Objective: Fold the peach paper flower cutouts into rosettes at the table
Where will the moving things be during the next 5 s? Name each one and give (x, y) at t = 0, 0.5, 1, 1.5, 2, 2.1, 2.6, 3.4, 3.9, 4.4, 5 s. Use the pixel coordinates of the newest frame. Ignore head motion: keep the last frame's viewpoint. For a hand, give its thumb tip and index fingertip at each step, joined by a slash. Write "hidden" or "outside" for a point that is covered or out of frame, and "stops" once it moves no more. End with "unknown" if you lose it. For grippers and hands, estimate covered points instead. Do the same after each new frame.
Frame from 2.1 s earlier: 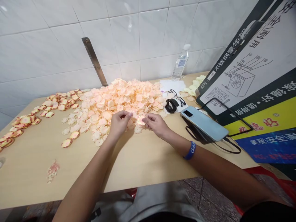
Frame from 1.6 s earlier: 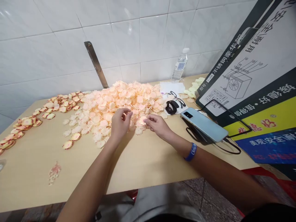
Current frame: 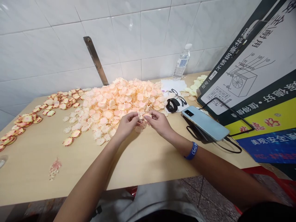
small stack of peach flower cutouts: (142, 117) (139, 115) (141, 116) (142, 116) (151, 116) (150, 115) (149, 116) (148, 120) (144, 119) (147, 119) (146, 120)
left hand: (142, 118)/(141, 119) (140, 114)/(141, 119) (141, 115)/(141, 121) (141, 115)/(140, 121) (135, 112)/(134, 117) (136, 112)/(134, 117) (139, 115)/(132, 120) (146, 121)/(137, 121) (141, 121)/(143, 123) (145, 123)/(146, 121) (132, 110)/(130, 114)
right hand: (144, 116)/(148, 120) (149, 113)/(152, 114) unknown

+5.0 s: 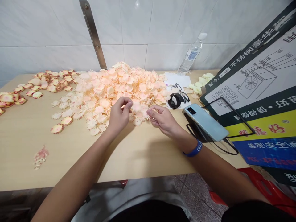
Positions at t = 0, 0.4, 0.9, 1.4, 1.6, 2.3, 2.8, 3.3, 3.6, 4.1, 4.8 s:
small stack of peach flower cutouts: (148, 113) (149, 109) (153, 107) (147, 111) (144, 114) (145, 111) (148, 112) (146, 110) (150, 108) (147, 111) (144, 113)
left hand: (132, 100)/(130, 105) (130, 97)/(126, 100) (129, 103)/(129, 98) (144, 111)/(143, 111) (143, 110)/(141, 113) (141, 107)/(139, 113) (147, 113)/(145, 113) (137, 105)/(134, 109) (124, 98)/(123, 99) (142, 109)/(142, 111) (134, 104)/(134, 108)
right hand: (146, 110)/(150, 115) (148, 108)/(150, 111) (151, 106)/(151, 103) (143, 112)/(146, 109) (143, 113)/(146, 112) (145, 112)/(148, 115) (147, 110)/(150, 115) (147, 108)/(151, 114) (150, 105)/(152, 108) (147, 108)/(150, 113) (144, 111)/(148, 115)

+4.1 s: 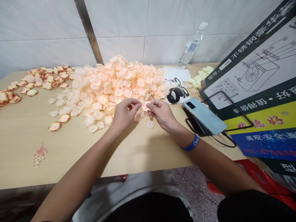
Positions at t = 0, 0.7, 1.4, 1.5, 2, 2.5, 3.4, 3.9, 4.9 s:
small stack of peach flower cutouts: (145, 106) (143, 108) (145, 106) (145, 107) (152, 104) (132, 102) (139, 108) (141, 107) hidden
left hand: (140, 104)/(141, 106) (133, 99)/(132, 103) (142, 106)/(143, 107) (142, 107)/(143, 109) (118, 91)/(118, 96) (134, 99)/(128, 99) (144, 110)/(135, 112) (144, 107)/(140, 111) (130, 97)/(130, 91)
right hand: (145, 103)/(149, 109) (143, 106)/(147, 111) (145, 104)/(147, 110) (144, 105)/(147, 111) (148, 101)/(151, 106) (153, 99)/(152, 90) (140, 112)/(137, 106) (142, 108)/(142, 109) (156, 94)/(155, 92)

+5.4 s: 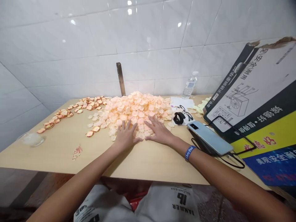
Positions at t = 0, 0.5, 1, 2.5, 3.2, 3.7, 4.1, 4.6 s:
red-edged yellow flower cutout stack: (90, 134) (90, 134) hidden (146, 132) (150, 135) (149, 133) (148, 134) (148, 138)
left hand: (142, 139)/(137, 124) (133, 128)/(136, 125) (118, 94)/(121, 88) (148, 137)/(147, 127) (155, 134)/(157, 123) (155, 135)/(155, 122) (156, 136)/(155, 124) (155, 136)/(158, 126)
right hand: (145, 139)/(144, 122) (150, 127)/(142, 123) (150, 92)/(148, 89) (145, 131)/(141, 133) (152, 125)/(150, 131) (153, 125)/(151, 129) (152, 128)/(150, 132) (148, 128)/(149, 134)

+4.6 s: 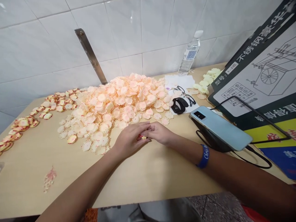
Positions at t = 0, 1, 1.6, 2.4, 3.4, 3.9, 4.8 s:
left hand: (151, 141)/(153, 127) (152, 143)/(149, 120) (151, 141)/(154, 129) (150, 138)/(151, 126) (152, 144)/(154, 125) (145, 135)/(152, 129) (148, 137)/(150, 127)
right hand: (140, 134)/(142, 139) (143, 136)/(141, 138) (141, 138)/(145, 145) (145, 137)/(140, 133) (144, 140)/(140, 138) (144, 138)/(139, 135) (146, 136)/(139, 132)

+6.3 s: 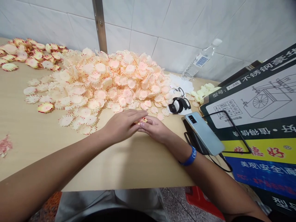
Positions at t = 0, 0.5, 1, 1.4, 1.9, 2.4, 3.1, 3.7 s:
red-edged yellow flower cutout stack: (142, 121) (137, 117) (134, 116) (133, 114) (143, 119) (140, 118) (142, 121) (140, 127)
left hand: (141, 124)/(147, 115) (142, 120)/(143, 116) (143, 115)/(140, 122) (138, 111)/(133, 120) (142, 121)/(150, 111) (144, 130)/(147, 109) (147, 130)/(150, 113) (145, 131)/(148, 117)
right hand: (140, 123)/(135, 122) (141, 116)/(141, 117) (143, 113)/(142, 117) (142, 116)/(140, 122) (141, 119)/(137, 118) (147, 119)/(143, 120) (143, 121)/(138, 125) (135, 125)/(138, 131)

